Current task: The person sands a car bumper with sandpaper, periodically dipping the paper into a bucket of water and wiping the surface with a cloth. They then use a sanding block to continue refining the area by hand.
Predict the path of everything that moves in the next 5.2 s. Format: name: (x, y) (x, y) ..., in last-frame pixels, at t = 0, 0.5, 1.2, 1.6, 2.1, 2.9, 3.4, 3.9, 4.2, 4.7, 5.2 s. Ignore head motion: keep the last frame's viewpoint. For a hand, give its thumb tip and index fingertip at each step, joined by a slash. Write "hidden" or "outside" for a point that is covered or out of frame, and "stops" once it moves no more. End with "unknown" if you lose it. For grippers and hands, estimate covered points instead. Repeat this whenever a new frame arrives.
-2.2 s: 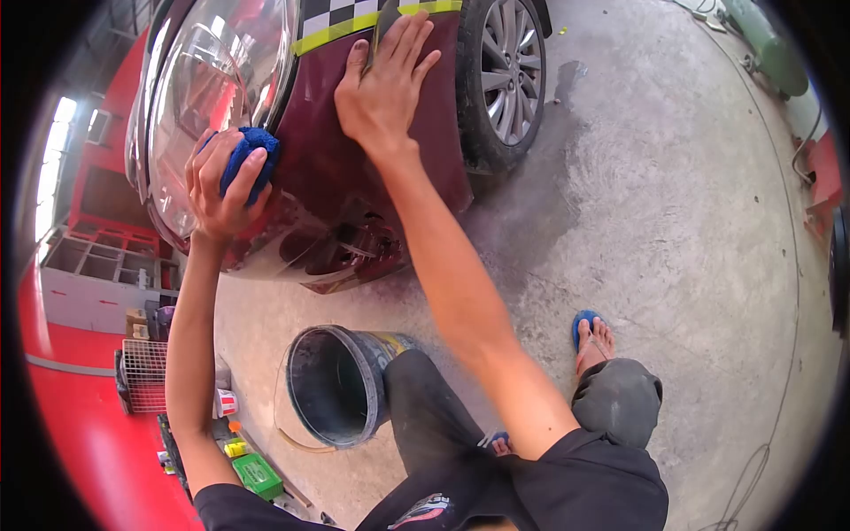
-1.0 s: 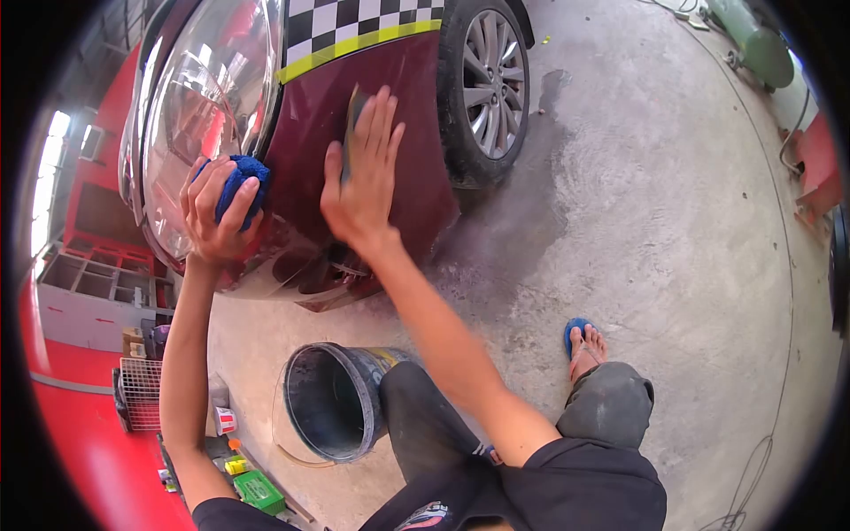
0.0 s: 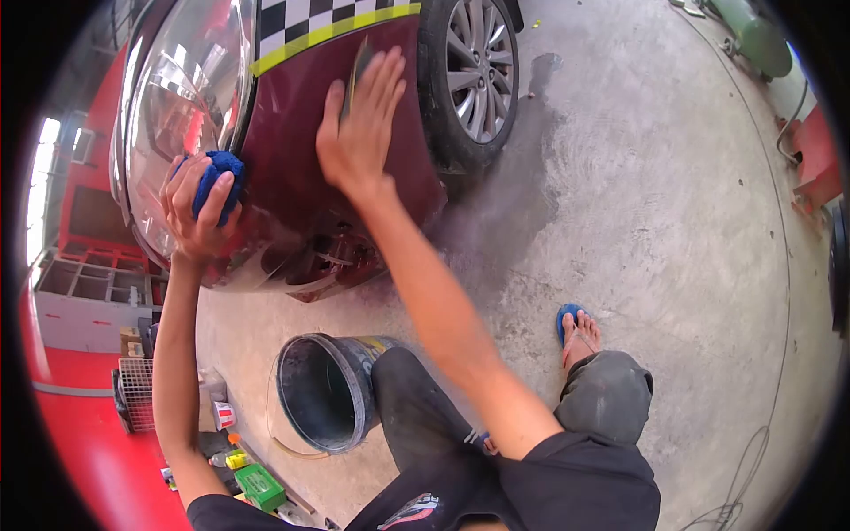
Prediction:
blue cloth: (216, 181) (215, 185) hidden hidden (369, 375) (344, 117) (407, 96) (442, 216) (278, 106) (425, 236) (236, 132)
sanding block with gray sandpaper: (359, 77) (349, 134) (426, 212) (404, 241) (325, 273) (453, 223) (462, 232) (472, 291) (472, 270) (471, 284) (456, 272)
left hand: (232, 189)/(230, 174) (244, 177)/(223, 161) (345, 372)/(331, 373) (376, 380)/(374, 377) (369, 373)/(373, 362) (347, 147)/(352, 92) (405, 124)/(413, 104) (437, 232)/(440, 211) (301, 132)/(311, 106) (420, 250)/(424, 228) (255, 157)/(250, 126)
right hand: (335, 90)/(385, 55) (328, 139)/(368, 96) (427, 211)/(411, 187) (404, 238)/(392, 216) (311, 275)/(302, 249) (444, 232)/(440, 235) (456, 235)/(461, 246) (471, 307)/(485, 307) (471, 282)/(481, 280) (471, 296)/(472, 280) (457, 285)/(475, 281)

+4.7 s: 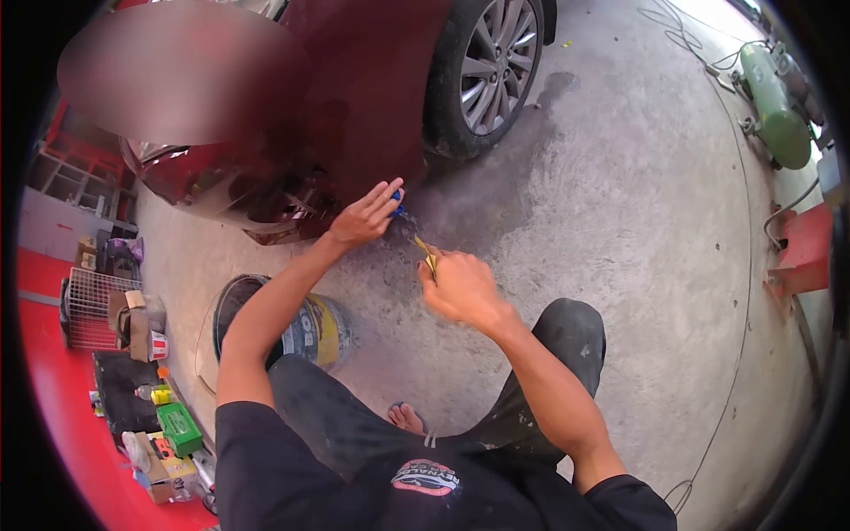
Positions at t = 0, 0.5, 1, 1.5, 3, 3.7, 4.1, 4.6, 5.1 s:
blue cloth: (396, 203) (251, 44) outside (226, 26) (139, 141) stops
sanding block with gray sandpaper: (428, 258) (416, 244) (335, 63) (220, 123) (343, 54) (351, 59) (369, 40) (381, 100) (346, 95)
left hand: (387, 215)/(397, 195) (259, 74)/(265, 42) (331, 10)/(308, 7) (229, 52)/(221, 28) (147, 124)/(130, 127) (148, 124)/(132, 127) (149, 123)/(133, 125) (147, 124)/(131, 127) (155, 119)/(139, 126)
right hand: (425, 269)/(430, 255) (414, 256)/(432, 259) (314, 70)/(342, 43) (203, 126)/(224, 68) (316, 60)/(365, 21) (321, 60)/(376, 22) (339, 42)/(394, 18) (332, 124)/(369, 88) (316, 108)/(369, 69)

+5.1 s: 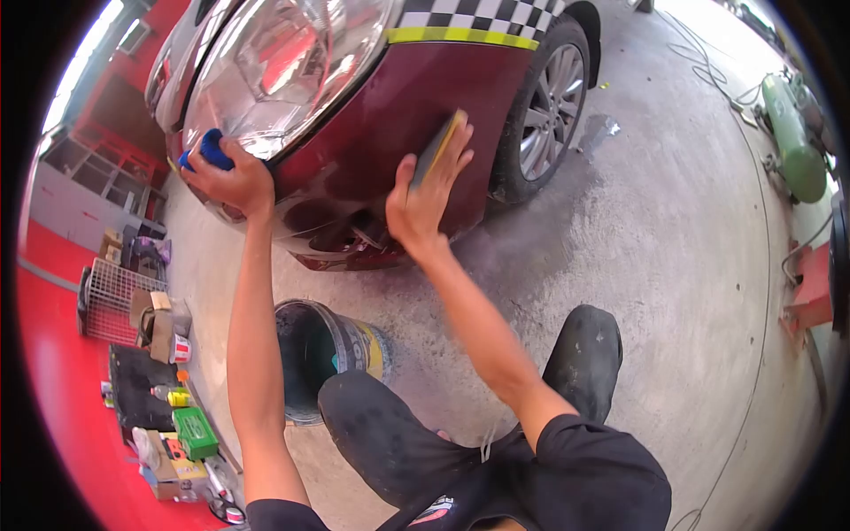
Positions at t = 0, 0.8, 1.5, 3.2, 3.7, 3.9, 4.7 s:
sanding block with gray sandpaper: (438, 149) (450, 75) (380, 87) (414, 114) (478, 69) (417, 116) (482, 68)
right hand: (408, 157)/(461, 126) (416, 93)/(472, 60) (342, 111)/(391, 54) (388, 114)/(447, 76) (428, 87)/(484, 58) (407, 116)/(461, 75) (449, 72)/(499, 60)

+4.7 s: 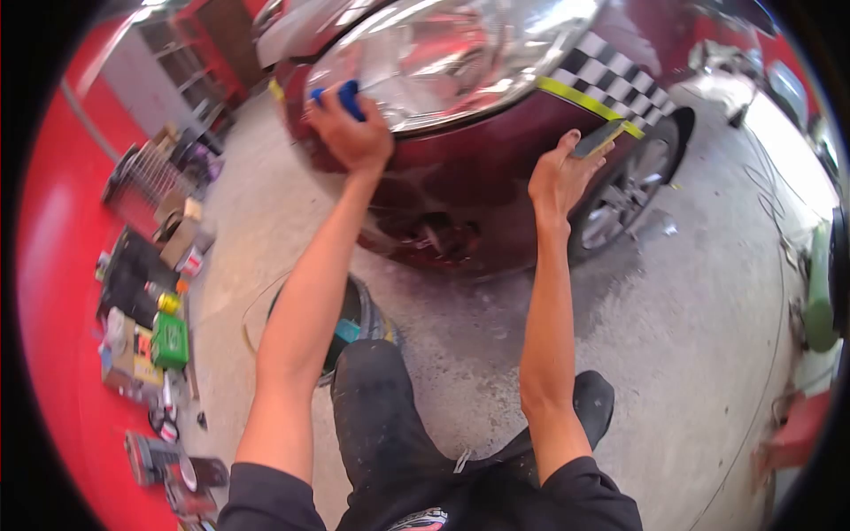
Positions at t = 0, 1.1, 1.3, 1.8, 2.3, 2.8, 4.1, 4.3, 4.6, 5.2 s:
sanding block with gray sandpaper: (599, 141) (592, 145) (554, 163) (627, 139) (582, 174) (570, 199) (607, 166) (562, 208) (559, 206) (605, 166)
right hand: (575, 133)/(613, 139) (556, 144)/(600, 133) (546, 156)/(592, 142) (596, 139)/(636, 137) (570, 163)/(616, 162) (549, 192)/(598, 190) (578, 170)/(617, 170) (552, 194)/(592, 190) (551, 188)/(592, 182) (582, 160)/(613, 166)

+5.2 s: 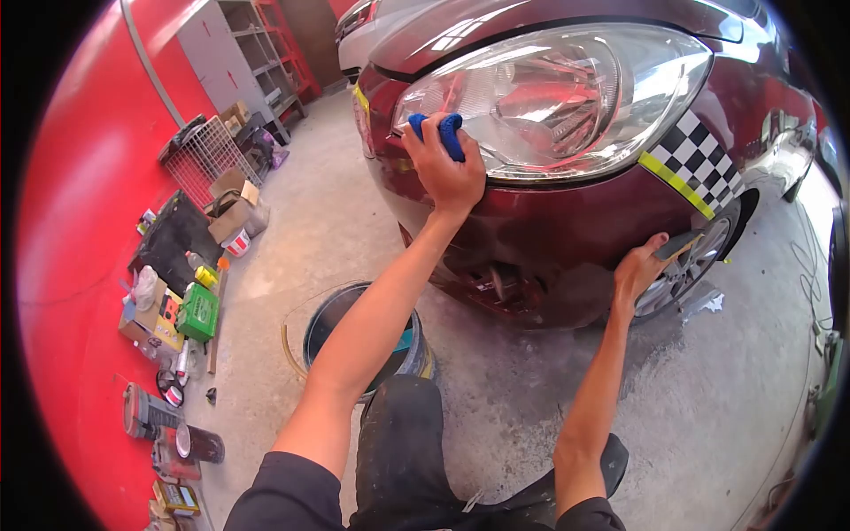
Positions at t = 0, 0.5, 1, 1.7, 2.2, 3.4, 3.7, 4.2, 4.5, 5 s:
sanding block with gray sandpaper: (677, 246) (627, 290) (624, 293) (626, 288) (675, 249) (694, 235) (702, 218) (655, 263) (669, 256) (618, 297)
right hand: (659, 237)/(684, 245) (623, 272)/(647, 279) (622, 273)/(648, 276) (623, 272)/(652, 273) (656, 241)/(683, 247) (672, 226)/(696, 236) (678, 213)/(702, 223) (641, 249)/(670, 256) (644, 250)/(661, 259) (614, 279)/(645, 286)

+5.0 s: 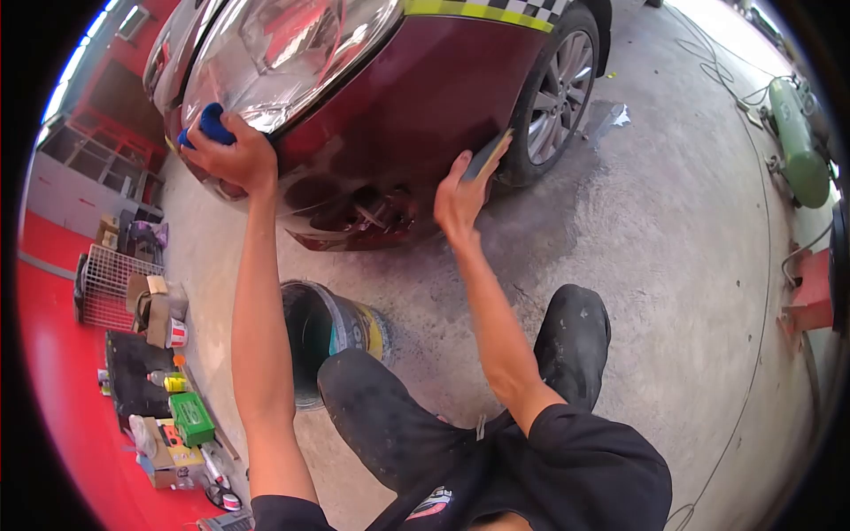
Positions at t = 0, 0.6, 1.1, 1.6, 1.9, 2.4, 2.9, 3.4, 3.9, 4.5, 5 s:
sanding block with gray sandpaper: (486, 157) (497, 104) (484, 175) (447, 57) (438, 184) (479, 114) (473, 151) (456, 178) (465, 85) (398, 108) (457, 48)
right hand: (469, 141)/(512, 130) (479, 120)/(522, 103) (470, 174)/(502, 166) (422, 87)/(477, 56) (421, 174)/(467, 140) (450, 137)/(497, 109) (447, 150)/(491, 120) (439, 176)/(477, 144) (439, 104)/(486, 70) (378, 118)/(429, 73) (408, 72)/(462, 39)

